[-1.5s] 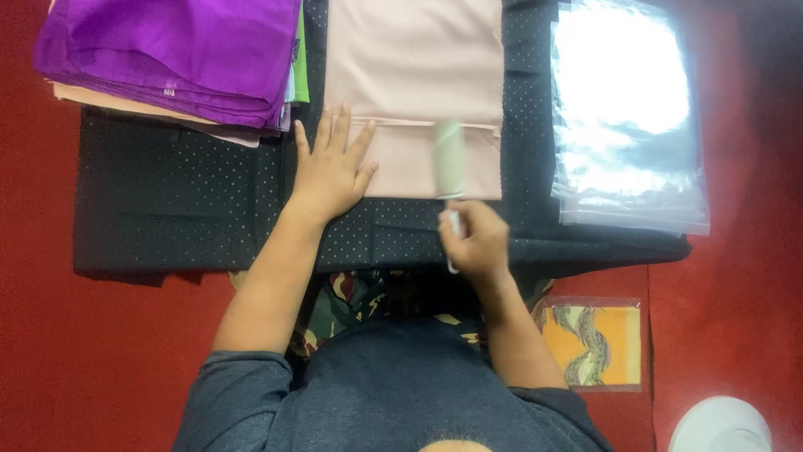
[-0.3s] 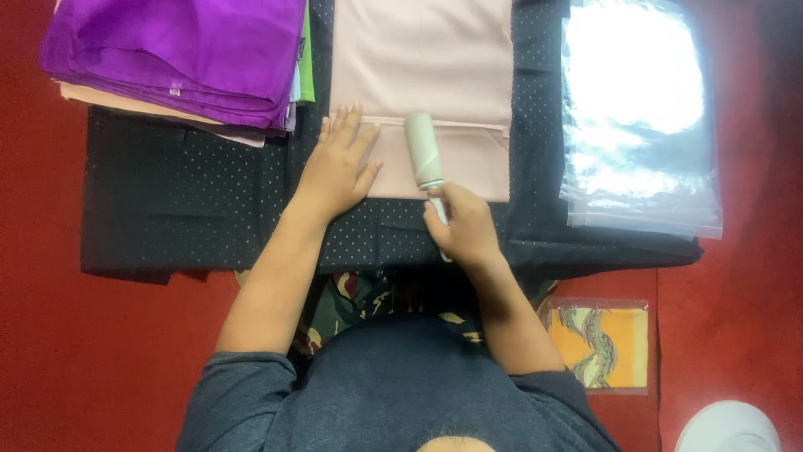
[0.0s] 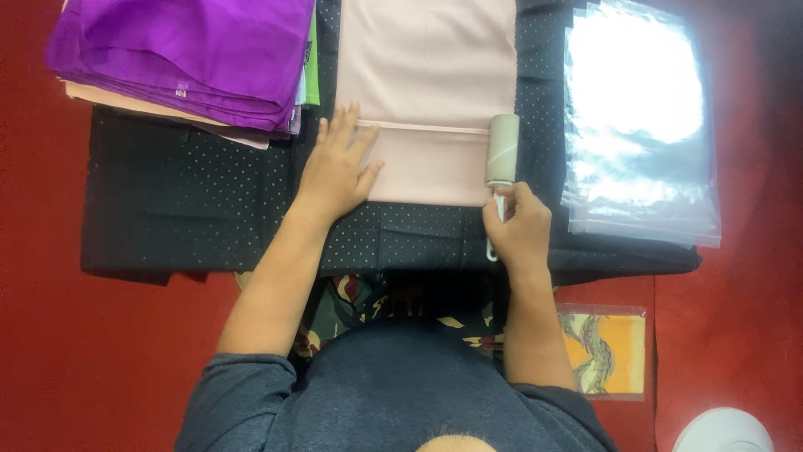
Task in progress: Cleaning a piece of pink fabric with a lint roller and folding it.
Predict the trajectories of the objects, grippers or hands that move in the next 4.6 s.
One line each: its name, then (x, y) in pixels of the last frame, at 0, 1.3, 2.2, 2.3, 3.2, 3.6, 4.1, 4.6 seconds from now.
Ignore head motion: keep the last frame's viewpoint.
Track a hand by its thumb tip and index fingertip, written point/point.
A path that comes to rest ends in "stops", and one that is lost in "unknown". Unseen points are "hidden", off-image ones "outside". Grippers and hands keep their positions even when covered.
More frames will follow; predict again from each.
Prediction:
lint roller: (501, 173) (389, 171) (474, 167) (502, 168) (434, 185) (508, 184) (506, 196) (355, 209)
left hand: (379, 163)/(376, 130) (347, 144)/(357, 110) (361, 153)/(360, 123) (360, 154)/(359, 124) (364, 153)/(359, 122) (364, 153)/(358, 122) (364, 155)/(358, 124) (312, 117)/(316, 93)
right hand: (492, 203)/(497, 195) (385, 206)/(388, 192) (468, 199)/(472, 188) (493, 199)/(499, 189) (431, 218)/(435, 207) (496, 214)/(505, 208) (494, 226)/(500, 218) (364, 243)/(364, 229)

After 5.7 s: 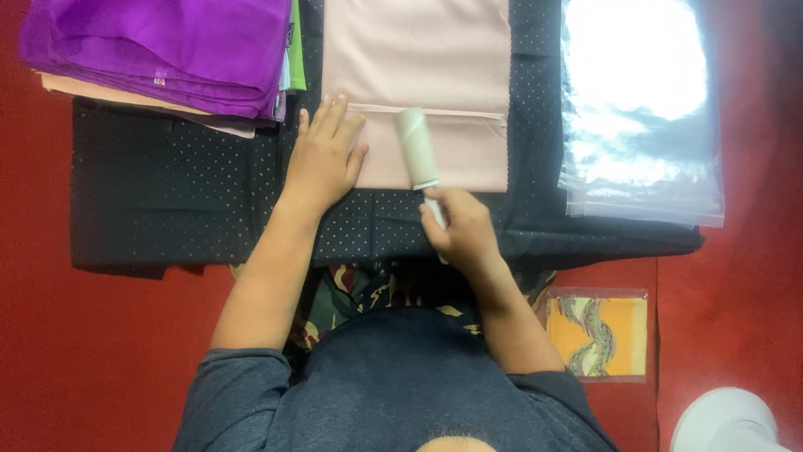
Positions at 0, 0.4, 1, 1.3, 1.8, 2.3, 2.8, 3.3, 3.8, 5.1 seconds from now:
lint roller: (424, 173) (516, 153) (487, 199) (478, 218) (486, 80) (433, 147) (425, 111) (411, 36) (379, 152) (468, 56)
pink fabric: (417, 75) (417, 75) (416, 85) (413, 118) (412, 109) stops
left hand: (365, 146)/(362, 118) (369, 154)/(370, 117) (367, 194)/(359, 192) (380, 245)/(372, 229) (466, 243)/(447, 231) (474, 265)/(497, 223) (474, 267)/(497, 223) (465, 272)/(486, 226) (468, 272)/(496, 221) (467, 269)/(500, 215)
right hand: (424, 207)/(427, 194) (515, 188)/(522, 177) (504, 202)/(504, 204) (493, 239)/(494, 213) (506, 94)/(503, 83) (458, 153)/(452, 148) (448, 123)/(443, 110) (432, 47)/(429, 37) (408, 151)/(395, 146) (487, 71)/(488, 64)

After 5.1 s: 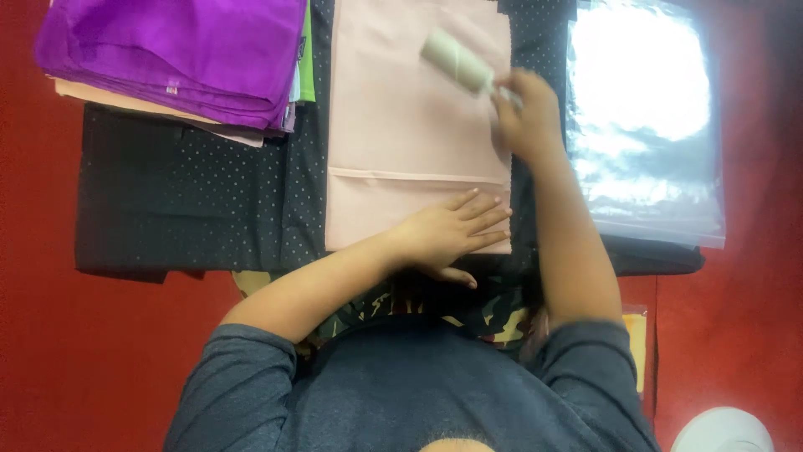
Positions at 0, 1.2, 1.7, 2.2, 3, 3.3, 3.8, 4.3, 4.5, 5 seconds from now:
lint roller: (479, 77) (523, 74) (518, 41) (535, 17) outside (539, 28) (510, 43) (523, 35) (502, 37) (511, 22)
right hand: (497, 92)/(499, 86) (520, 101)/(536, 87) (495, 77)/(512, 75) (504, 54)/(524, 52) (519, 16)/(529, 19) (513, 69)/(533, 67) (493, 67)/(495, 64) (515, 65)/(506, 58) (487, 65)/(492, 64) (489, 51)/(495, 56)

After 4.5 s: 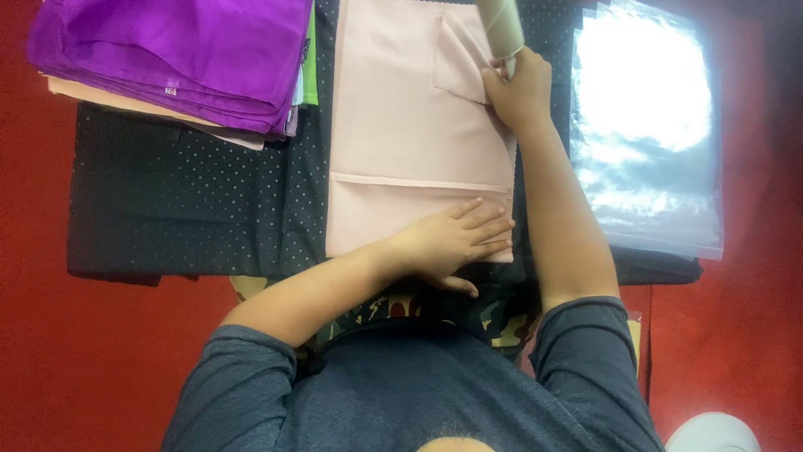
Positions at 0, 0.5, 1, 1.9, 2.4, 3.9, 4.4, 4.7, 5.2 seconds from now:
lint roller: (507, 43) (517, 29) (499, 35) (561, 8) (496, 40) (520, 69) (436, 170) (464, 57) (408, 169)
left hand: (474, 296)/(510, 239) (475, 296)/(511, 241) (476, 297)/(510, 241) (474, 298)/(509, 243) (475, 297)/(509, 241) (473, 299)/(511, 244) (480, 288)/(503, 244) (476, 292)/(507, 244) (481, 278)/(506, 238)
right hand: (492, 70)/(496, 70) (494, 57)/(501, 63) (474, 70)/(484, 57) (540, 19)/(551, 19) (494, 61)/(504, 58) (530, 92)/(534, 82) (464, 173)/(455, 167) (480, 71)/(478, 69) (433, 174)/(425, 168)

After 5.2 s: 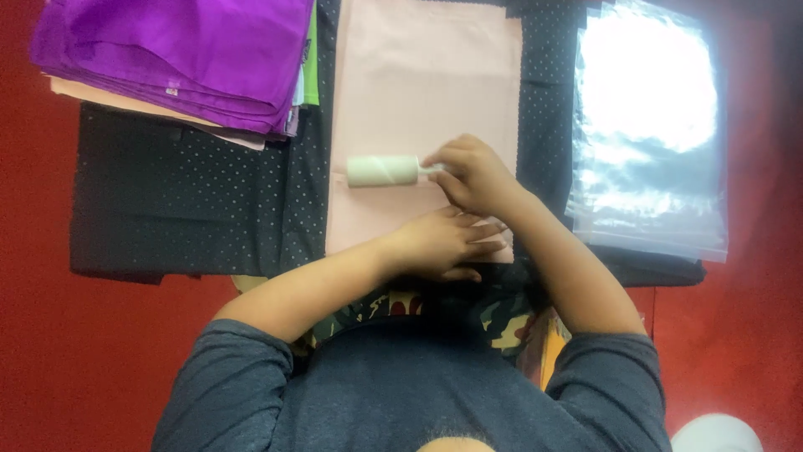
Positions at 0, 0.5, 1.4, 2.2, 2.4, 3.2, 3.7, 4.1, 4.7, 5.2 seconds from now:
lint roller: (406, 169) (433, 18) (423, 25) (402, 23) (399, 51) (402, 33) (419, 165) (443, 49) (526, 60) (492, 136)
left hand: (479, 279)/(505, 239) (477, 278)/(501, 244) (476, 289)/(503, 246) (475, 292)/(500, 255) (474, 290)/(506, 247) (475, 290)/(496, 251) (477, 285)/(506, 248) stops
right hand: (431, 175)/(423, 168) (452, 39)/(447, 26) (442, 39)/(438, 29) (426, 41)/(419, 30) (426, 75)/(422, 61) (428, 50)/(420, 37) (441, 172)/(437, 167) (466, 70)/(464, 56) (537, 81)/(539, 73) (508, 156)/(507, 147)

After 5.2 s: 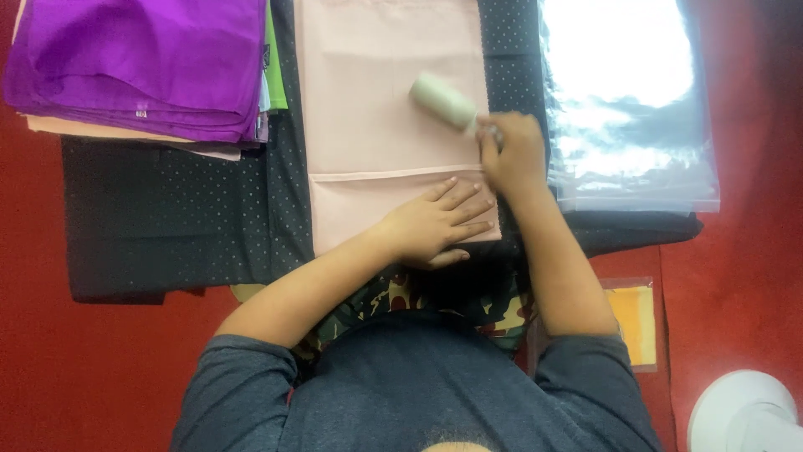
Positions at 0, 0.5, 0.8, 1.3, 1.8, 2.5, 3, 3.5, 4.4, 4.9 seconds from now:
lint roller: (464, 116) (449, 152) (490, 30) (428, 159) (452, 45) (417, 18) (364, 84) (364, 121) (489, 86) (505, 89)
left hand: (467, 259)/(490, 225) (467, 266)/(491, 223) (467, 269)/(490, 224) (470, 262)/(492, 219) (468, 263)/(491, 220) (467, 261)/(488, 221) (470, 266)/(488, 224) (472, 266)/(487, 225) (451, 185)/(470, 165) (402, 228)/(400, 187)
right hand: (483, 134)/(480, 125) (476, 160)/(468, 157) (501, 45)/(502, 42) (461, 164)/(446, 158) (473, 65)/(468, 50) (436, 32)/(434, 21) (393, 92)/(383, 83) (393, 129)/(387, 124) (505, 121)/(498, 106) (385, 228)/(376, 186)

